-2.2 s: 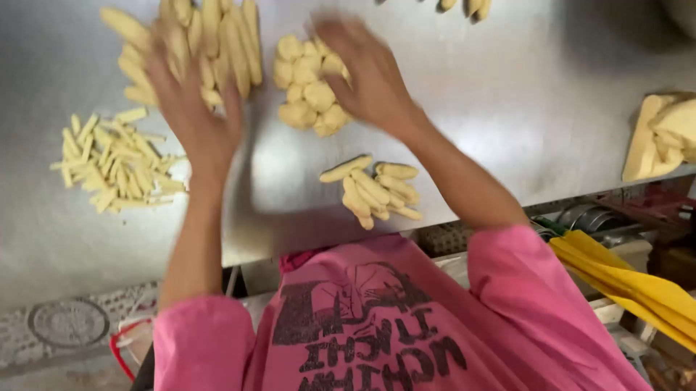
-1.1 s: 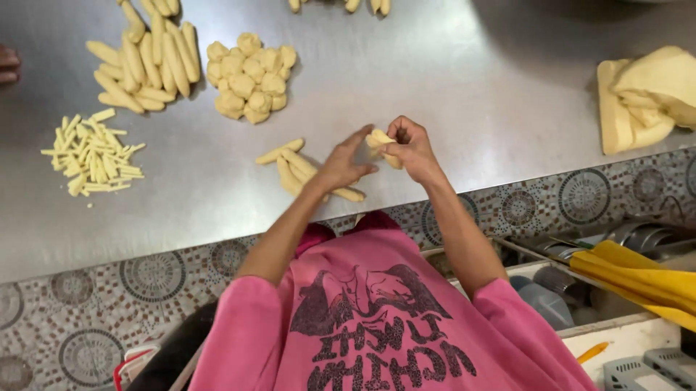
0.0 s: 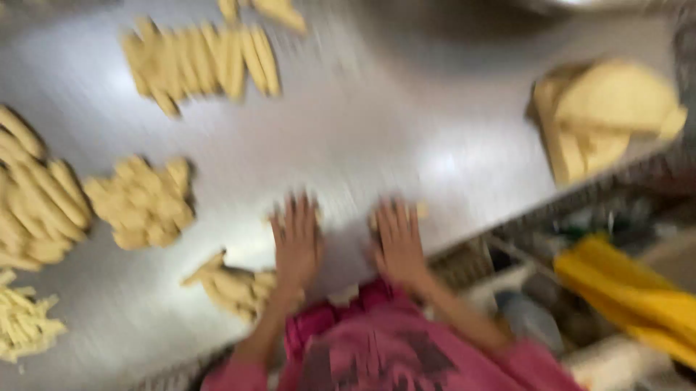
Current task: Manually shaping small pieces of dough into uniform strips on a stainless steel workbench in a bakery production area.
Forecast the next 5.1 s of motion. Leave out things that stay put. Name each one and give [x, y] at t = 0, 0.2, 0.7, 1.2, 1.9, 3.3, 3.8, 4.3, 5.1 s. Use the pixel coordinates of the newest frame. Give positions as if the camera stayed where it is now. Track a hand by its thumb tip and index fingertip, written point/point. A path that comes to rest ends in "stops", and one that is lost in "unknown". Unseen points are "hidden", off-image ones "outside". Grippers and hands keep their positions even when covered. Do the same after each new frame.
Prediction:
dough strip: [296, 218] [283, 197] [281, 255] hidden hidden hidden hidden hidden hidden
dough strip: [398, 215] [399, 193] [386, 237] [55, 155] [47, 123] stops
dough strip: hidden hidden [209, 267] [209, 267] [197, 282] [337, 218] [362, 248] [216, 222] hidden
dough strip: hidden hidden hidden hidden [216, 299] [450, 148] [448, 197] [360, 190] hidden
left hand: [323, 235]/[313, 200] [327, 177]/[306, 146] [287, 255]/[289, 249] [27, 217]/outside [176, 313]/[167, 300] [346, 195]/[312, 183] [399, 257]/[391, 242] [209, 244]/[185, 231] [215, 273]/[204, 274]
right hand: [369, 243]/[377, 209] [365, 195]/[372, 155] [387, 239]/[381, 237] [111, 221]/[70, 187] [213, 312]/[222, 294] [427, 135]/[446, 94] [442, 205]/[437, 183] [349, 175]/[349, 167] [247, 286]/[232, 266]

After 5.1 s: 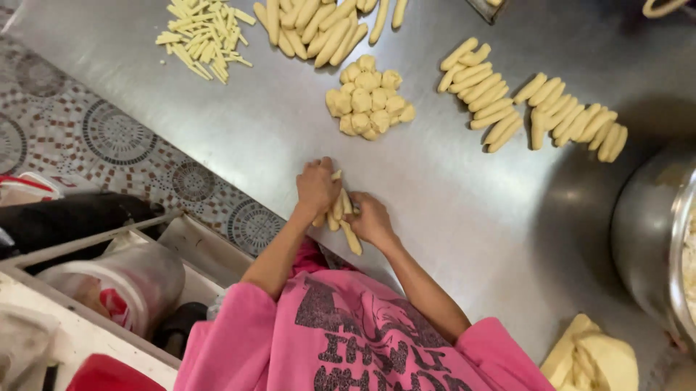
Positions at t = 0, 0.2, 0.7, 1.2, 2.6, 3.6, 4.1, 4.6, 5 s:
dough strip: [331, 179] [324, 204] [300, 307] [445, 280] [394, 239] hidden hidden hidden hidden
dough strip: hidden hidden [343, 207] [503, 336] [453, 290] hidden hidden hidden hidden
dough strip: hidden hidden [322, 212] [322, 212] [322, 212] [301, 231] [427, 285] [429, 266] [408, 296]
dough strip: hidden hidden hidden hidden [349, 213] [410, 254] [494, 320] [488, 296] [470, 325]
left hand: [339, 184]/[332, 176] [331, 204]/[318, 199] [304, 287]/[302, 284] [448, 285]/[451, 272] [389, 239]/[397, 218] [299, 230]/[286, 224] [427, 306]/[442, 293] [448, 275]/[455, 253] [419, 304]/[425, 299]
right hand: [346, 215]/[350, 193] [350, 219]/[354, 197] [345, 211]/[339, 202] [490, 334]/[501, 328] [460, 275]/[457, 264] [414, 263]/[424, 251] [477, 324]/[503, 313] [468, 289]/[485, 265] [469, 324]/[468, 315]

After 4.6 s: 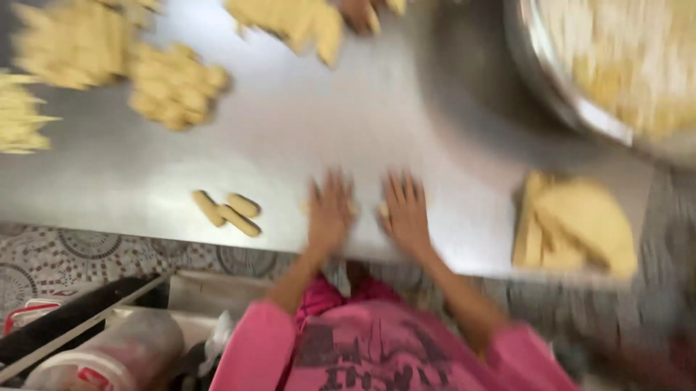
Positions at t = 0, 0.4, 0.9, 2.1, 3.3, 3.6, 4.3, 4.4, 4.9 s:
dough strip: [329, 207] [326, 246] outside hidden hidden hidden hidden hidden hidden
dough strip: [402, 207] [402, 244] [114, 33] hidden hidden hidden hidden hidden hidden
dough strip: [208, 207] [208, 207] [208, 207] [323, 180] [273, 203] hidden hidden hidden hidden
dough strip: [244, 204] [244, 204] [244, 204] [432, 187] [350, 203] hidden hidden hidden hidden
dough strip: [239, 220] [239, 220] [239, 220] [239, 220] [239, 220] [239, 220] [278, 205] [282, 200] [296, 218]
left hand: [353, 207]/[352, 182] [338, 248]/[343, 241] [70, 68]/[17, 31] [352, 185]/[348, 154] [264, 200]/[260, 190] [127, 95]/[89, 62] [272, 256]/[266, 210] [263, 216]/[258, 180] [262, 226]/[260, 222]
right hand: [381, 211]/[385, 179] [403, 244]/[399, 235] [180, 94]/[170, 48] [402, 178]/[424, 147] [352, 199]/[347, 180] [200, 153]/[203, 130] [279, 247]/[271, 210] [273, 217]/[270, 177] [300, 224]/[288, 205]

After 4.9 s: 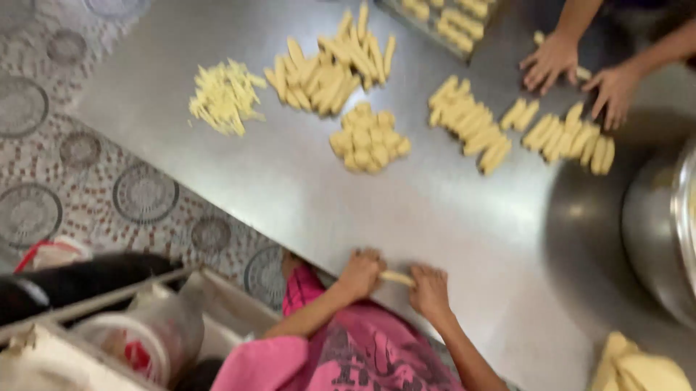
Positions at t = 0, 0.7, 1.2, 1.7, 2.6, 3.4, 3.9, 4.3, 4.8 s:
dough strip: [396, 277] [293, 23] stops
dough piece: hidden [376, 149] [371, 142] [261, 174] [276, 170] [265, 172] [252, 196] [286, 158] [283, 157]
left hand: [381, 274]/[380, 269] [281, 152]/[290, 141] [212, 185]/[217, 173] [248, 175]/[266, 157] [272, 170]/[277, 160] [255, 177]/[262, 165] [237, 200]/[245, 184] [181, 188]/[189, 177] [231, 190]/[234, 157]
right hand: [410, 286]/[405, 264] [395, 148]/[405, 132] [360, 154]/[369, 144] [256, 183]/[268, 157] [288, 176]/[293, 162] [263, 181]/[271, 171] [244, 208]/[260, 192] [258, 139]/[291, 120] [257, 140]/[288, 121]

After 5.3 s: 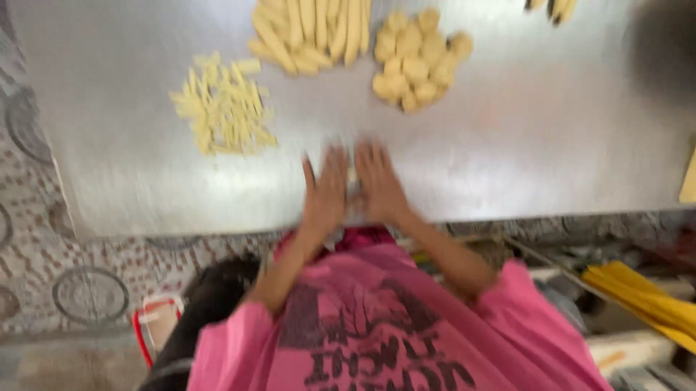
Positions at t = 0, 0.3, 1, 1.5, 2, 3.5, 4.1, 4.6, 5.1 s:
dough piece: [351, 175] [349, 187] [325, 66] outside stops
dough piece: [460, 45] [460, 45] [457, 50] [382, 164] [366, 182] [362, 172] [462, 196] [480, 158] [472, 158]
left hand: [369, 201]/[348, 162] [351, 209]/[340, 174] [366, 42]/[372, 18] [327, 83]/[341, 55] [337, 172]/[343, 153] [357, 189]/[363, 173] [438, 201]/[455, 179] [462, 185]/[468, 165] [508, 165]/[495, 124]
right hand: [356, 200]/[357, 157] [355, 217]/[354, 178] [447, 54]/[456, 43] [382, 167]/[379, 147] [356, 203]/[375, 173] [367, 195]/[370, 182] [461, 205]/[480, 188] [477, 144]/[500, 117] [494, 159]/[509, 125]

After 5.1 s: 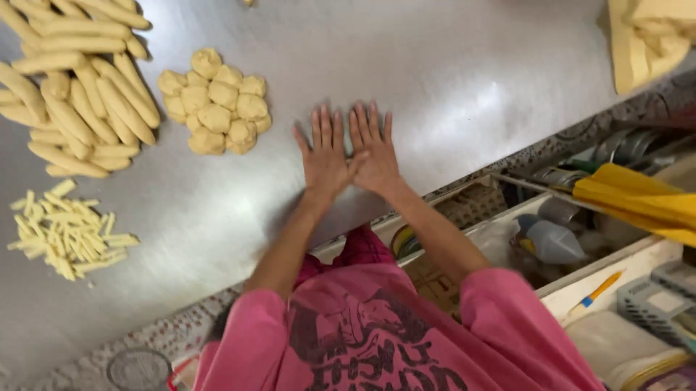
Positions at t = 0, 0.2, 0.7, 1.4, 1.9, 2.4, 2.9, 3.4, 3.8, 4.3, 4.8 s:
dough piece: [348, 152] [360, 186] [349, 200] outside stops
dough piece: hidden hidden [242, 78] [333, 166] [335, 157] [326, 159] [339, 157] [341, 158] [344, 168] [330, 186] [325, 183]
left hand: [369, 155]/[340, 116] [380, 217]/[359, 177] [342, 213]/[341, 203] [278, 200]/[270, 171] [138, 192]/[133, 180] [65, 202]/[50, 201] [337, 163]/[330, 159] [346, 163]/[339, 150] [340, 164]/[332, 146] [309, 194]/[300, 168] [249, 259]/[248, 243]
right hand: [352, 154]/[348, 114] [371, 220]/[369, 175] [243, 76]/[227, 44] [328, 167]/[331, 145] [329, 197]/[331, 157] [318, 185]/[322, 148] [378, 153]/[376, 137] [344, 164]/[348, 156] [343, 165]/[342, 152] [318, 195]/[327, 158] [294, 208]/[305, 166]

